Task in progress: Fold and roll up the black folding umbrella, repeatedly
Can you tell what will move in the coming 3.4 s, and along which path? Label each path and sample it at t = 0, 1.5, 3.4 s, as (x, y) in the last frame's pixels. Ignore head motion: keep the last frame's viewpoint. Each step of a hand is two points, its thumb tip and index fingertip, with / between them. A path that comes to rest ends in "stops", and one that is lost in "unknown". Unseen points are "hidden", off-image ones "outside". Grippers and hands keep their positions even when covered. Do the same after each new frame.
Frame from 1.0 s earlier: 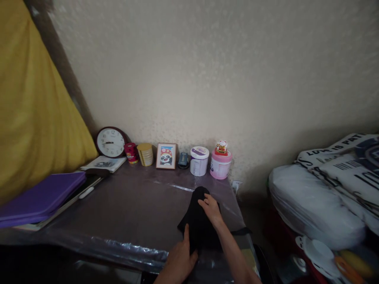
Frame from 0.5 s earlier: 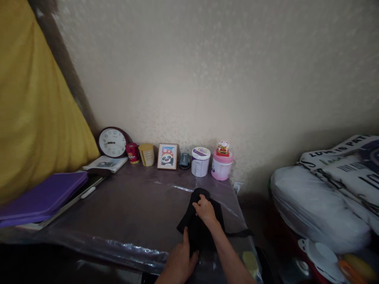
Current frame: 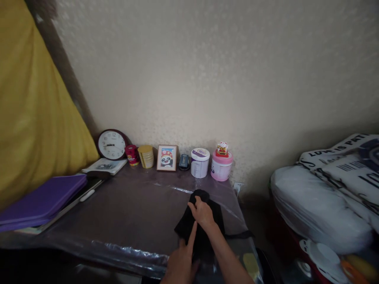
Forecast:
black folding umbrella: (197, 222) (197, 224) (200, 231)
left hand: (193, 262)/(193, 226) (192, 251)/(184, 228) (193, 253)/(191, 244)
right hand: (191, 203)/(194, 198) (210, 213)/(204, 206) unknown

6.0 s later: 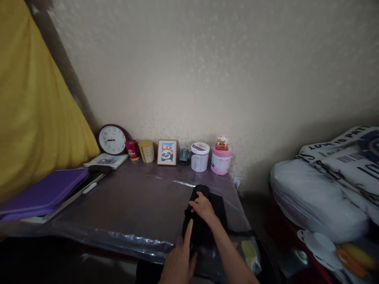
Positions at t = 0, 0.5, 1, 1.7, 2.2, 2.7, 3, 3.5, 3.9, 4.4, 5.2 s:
right hand: (192, 203)/(195, 193) (190, 205)/(189, 198) (191, 207)/(188, 202) (195, 204)/(190, 201) (194, 193)/(191, 190) (227, 208)/(224, 208) (222, 206)/(221, 210) (206, 196)/(205, 195) (197, 195)/(199, 189) (193, 198)/(191, 192) (193, 213)/(187, 212)

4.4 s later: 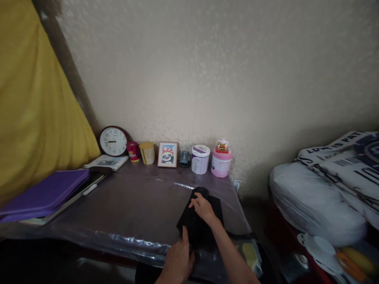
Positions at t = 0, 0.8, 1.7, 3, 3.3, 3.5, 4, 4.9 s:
left hand: (189, 251)/(184, 226) (189, 248)/(188, 221) (189, 246)/(184, 225) stops
right hand: (193, 200)/(191, 194) (194, 215)/(188, 214) (185, 210)/(182, 212) (221, 206)/(218, 208) (217, 207)/(218, 213) (216, 202)/(213, 204) (197, 194)/(196, 192) (190, 203)/(187, 200)

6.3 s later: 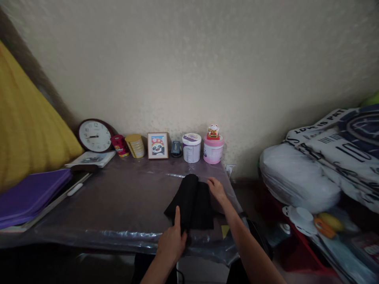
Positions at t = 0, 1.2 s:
right hand: (208, 181)/(206, 179) (184, 192)/(196, 182)

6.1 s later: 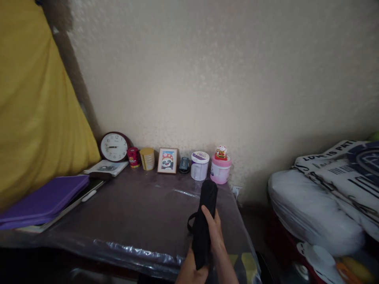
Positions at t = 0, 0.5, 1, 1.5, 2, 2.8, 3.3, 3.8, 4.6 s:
left hand: (211, 259)/(204, 242) (210, 262)/(211, 250) (207, 262)/(196, 234) (203, 261)/(190, 228) (206, 257)/(196, 231) (196, 249)/(189, 218) (192, 252)/(189, 223) unknown

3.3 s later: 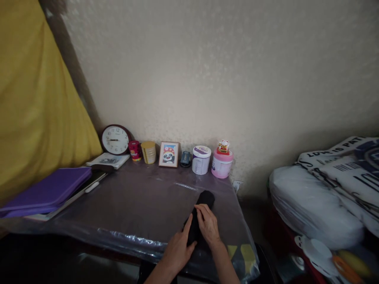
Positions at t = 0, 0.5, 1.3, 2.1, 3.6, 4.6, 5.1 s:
right hand: (198, 211)/(193, 207) (204, 214)/(202, 214) (212, 205)/(210, 210) (213, 230)/(210, 230) (193, 210)/(190, 215) (196, 209)/(191, 206) (190, 209)/(183, 208)

